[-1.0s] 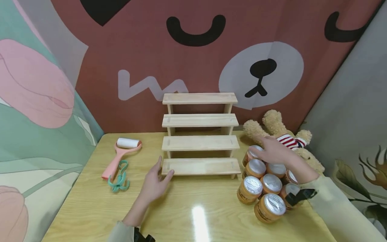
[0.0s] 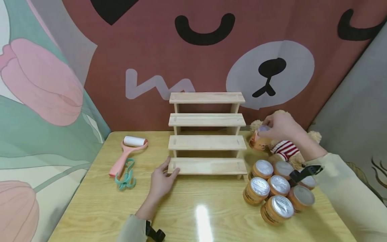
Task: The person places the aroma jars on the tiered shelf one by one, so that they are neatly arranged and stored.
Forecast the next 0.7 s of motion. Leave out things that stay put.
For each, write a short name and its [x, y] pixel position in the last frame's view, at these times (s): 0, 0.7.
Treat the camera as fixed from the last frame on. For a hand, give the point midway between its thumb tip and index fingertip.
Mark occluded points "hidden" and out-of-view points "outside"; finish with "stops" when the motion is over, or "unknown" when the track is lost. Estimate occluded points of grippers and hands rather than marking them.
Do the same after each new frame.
orange aroma jar with silver lid: [260, 138] [252, 112]
right hand: [263, 131] [255, 102]

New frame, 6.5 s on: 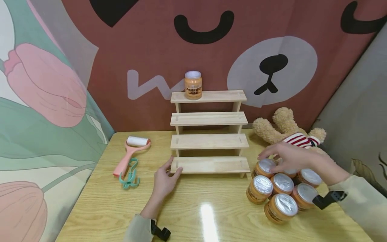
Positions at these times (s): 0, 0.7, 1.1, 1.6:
orange aroma jar with silver lid: [264, 169] [264, 164] [266, 147] [261, 125]
right hand: [264, 167] [265, 163] [266, 144] [263, 119]

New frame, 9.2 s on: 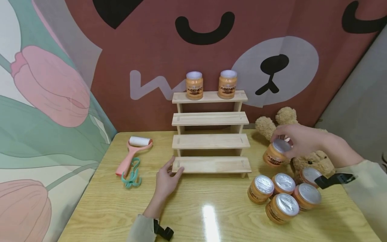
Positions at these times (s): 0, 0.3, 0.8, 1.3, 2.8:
orange aroma jar with silver lid: [277, 153] [268, 139] [249, 127] [223, 118] [194, 110]
right hand: [279, 149] [269, 136] [251, 121] [224, 111] [193, 104]

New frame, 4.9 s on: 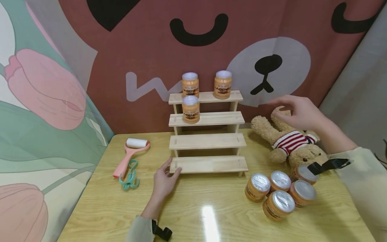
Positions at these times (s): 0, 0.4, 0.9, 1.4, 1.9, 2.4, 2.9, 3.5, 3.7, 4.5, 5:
orange aroma jar with silver lid: [304, 175] [304, 175] [304, 175] [304, 175] [304, 175] [303, 174] [303, 172] [287, 146] [278, 138] [246, 115] [231, 110]
right hand: [272, 109] [289, 120] [303, 136] [309, 154] [307, 167] [302, 173] [303, 171] [290, 142] [282, 134] [249, 107] [233, 100]

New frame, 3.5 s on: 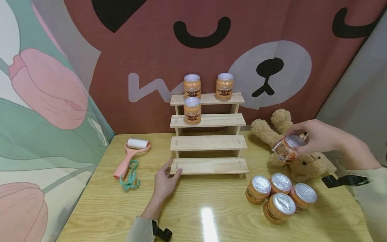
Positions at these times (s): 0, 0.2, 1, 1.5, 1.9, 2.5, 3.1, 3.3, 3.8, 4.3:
orange aroma jar with silver lid: [288, 149] [280, 140] [249, 116] [233, 112] [228, 112] stops
right hand: [291, 144] [283, 137] [251, 109] [235, 101] [228, 102] [228, 104] stops

